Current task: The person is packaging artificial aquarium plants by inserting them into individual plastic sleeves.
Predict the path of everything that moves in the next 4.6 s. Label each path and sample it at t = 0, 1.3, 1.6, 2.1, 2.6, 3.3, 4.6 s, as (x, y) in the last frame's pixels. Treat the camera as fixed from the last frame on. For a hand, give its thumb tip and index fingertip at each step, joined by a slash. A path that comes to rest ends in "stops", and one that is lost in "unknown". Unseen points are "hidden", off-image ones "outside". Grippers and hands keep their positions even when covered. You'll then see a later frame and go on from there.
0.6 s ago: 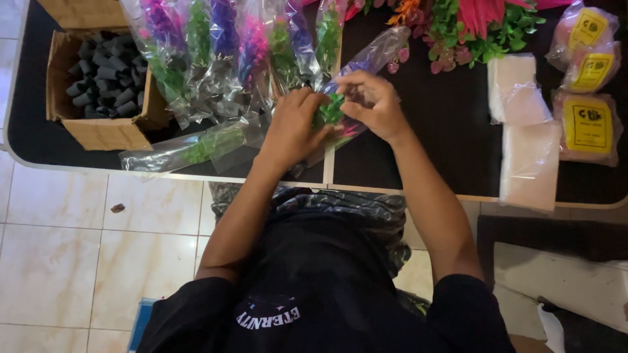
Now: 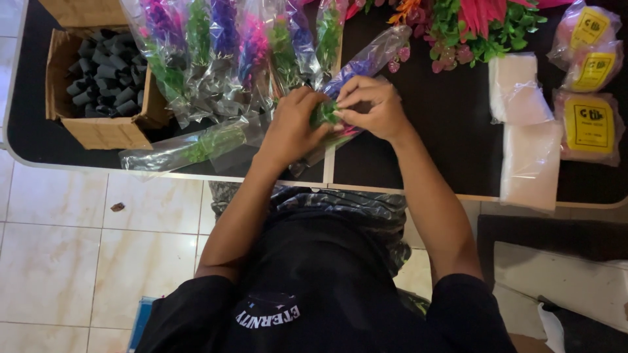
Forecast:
green plant in clear sleeve: (326, 112) (321, 92) (339, 73) (371, 81) (356, 81) (209, 24) (216, 32)
left hand: (331, 130)/(329, 101) (341, 131)/(314, 58) (342, 128)/(327, 62) (346, 130)/(351, 102) (332, 117)/(335, 99) (200, 41)/(180, 24) (309, 85)/(293, 62)
right hand: (334, 112)/(337, 107) (331, 85)/(342, 84) (349, 59)/(360, 50) unknown

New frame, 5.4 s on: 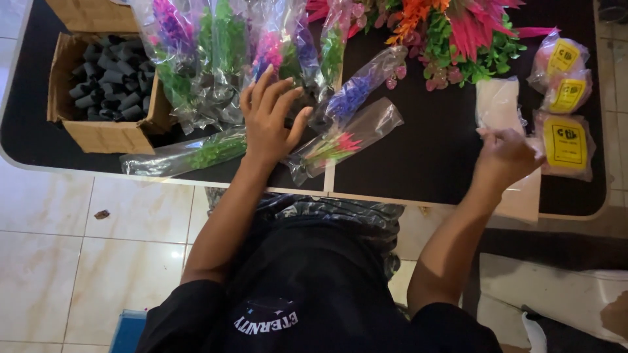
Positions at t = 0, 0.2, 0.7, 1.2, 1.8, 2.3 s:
empty clear plastic sleeve: (500, 110) (503, 109) (506, 111) (509, 115) (344, 102) (358, 87)
left hand: (309, 105)/(300, 93) (310, 107)/(301, 94) (309, 107)/(301, 95) (325, 130)/(312, 99) (329, 131)/(332, 120) (295, 104)/(298, 102)
right hand: (495, 137)/(495, 134) (501, 118)/(502, 124) (533, 115)/(533, 122) (550, 117)/(558, 121) (364, 68)/(369, 78) (424, 55)/(427, 61)

